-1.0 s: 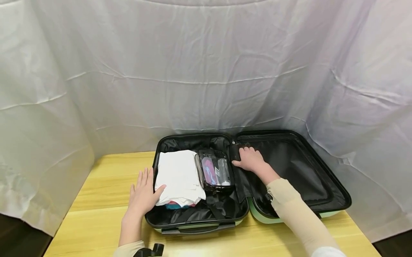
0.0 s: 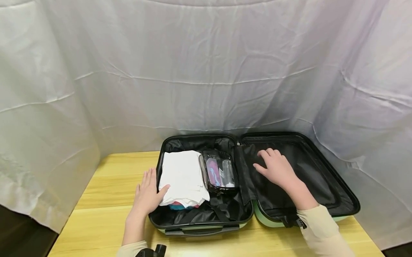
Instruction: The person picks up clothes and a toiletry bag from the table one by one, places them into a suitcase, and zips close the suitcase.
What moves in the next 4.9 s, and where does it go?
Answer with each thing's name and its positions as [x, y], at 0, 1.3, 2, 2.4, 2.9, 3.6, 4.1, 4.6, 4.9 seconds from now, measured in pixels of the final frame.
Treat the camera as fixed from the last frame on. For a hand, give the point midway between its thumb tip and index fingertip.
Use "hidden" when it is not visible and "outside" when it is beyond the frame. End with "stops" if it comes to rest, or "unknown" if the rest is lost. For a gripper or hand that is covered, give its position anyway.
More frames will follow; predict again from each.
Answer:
mint green suitcase lid: [299, 177] [299, 177] [299, 177] [299, 177] [296, 177] [298, 175] [301, 169] [302, 161] [301, 157]
right hand: [258, 160] [327, 194] [344, 207] [346, 211] [345, 210] [345, 202] [355, 193] [354, 181] [352, 175]

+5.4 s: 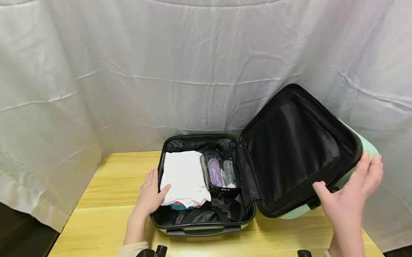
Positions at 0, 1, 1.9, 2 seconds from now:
mint green suitcase lid: [301, 151] [288, 144] [246, 143] [244, 144]
right hand: [344, 169] [297, 158] [235, 177] [234, 178]

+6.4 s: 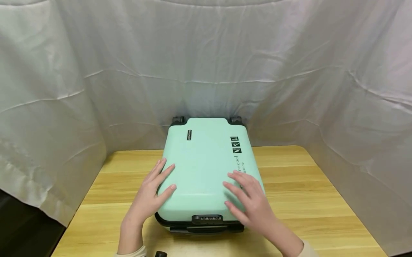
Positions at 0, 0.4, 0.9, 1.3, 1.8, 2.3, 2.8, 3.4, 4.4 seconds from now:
left hand: [177, 176] [193, 185] [205, 206] [205, 211] stops
right hand: [227, 192] [258, 174] [261, 180] [259, 184] [258, 192] [259, 191] [263, 192] [266, 200] [267, 214]

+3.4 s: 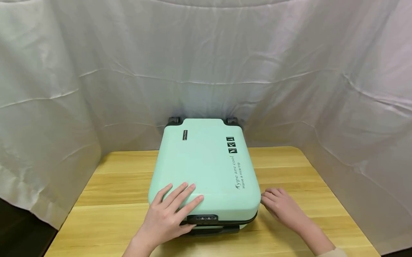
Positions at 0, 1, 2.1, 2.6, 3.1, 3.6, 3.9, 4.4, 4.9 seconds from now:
metal zipper pull: hidden [259, 211] [255, 221] [247, 225] [238, 227] [237, 227] [235, 229] [236, 230] [239, 229]
right hand: [262, 201] [262, 215] [256, 227] [250, 231] [241, 232] [241, 231] [245, 233] [240, 235] [241, 233]

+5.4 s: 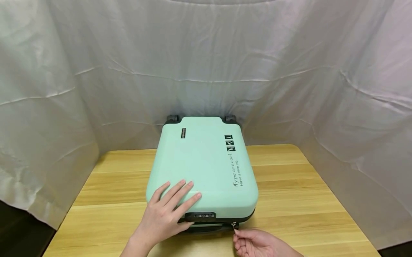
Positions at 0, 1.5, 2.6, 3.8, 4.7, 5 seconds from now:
metal zipper pull: [234, 227] [206, 229] stops
left hand: [197, 209] [198, 209] [190, 209] [190, 236] [204, 231] [207, 231]
right hand: [236, 234] [208, 236] [207, 238] [263, 213] [245, 188] [238, 193]

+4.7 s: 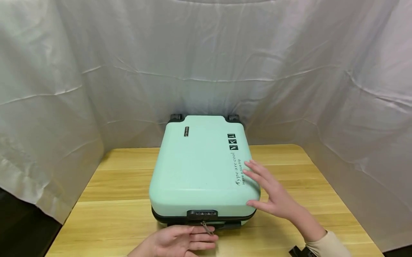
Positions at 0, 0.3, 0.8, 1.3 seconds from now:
left hand: [206, 229] [209, 229] [206, 234] [201, 237]
right hand: [247, 186] [240, 192] [240, 195] [239, 195]

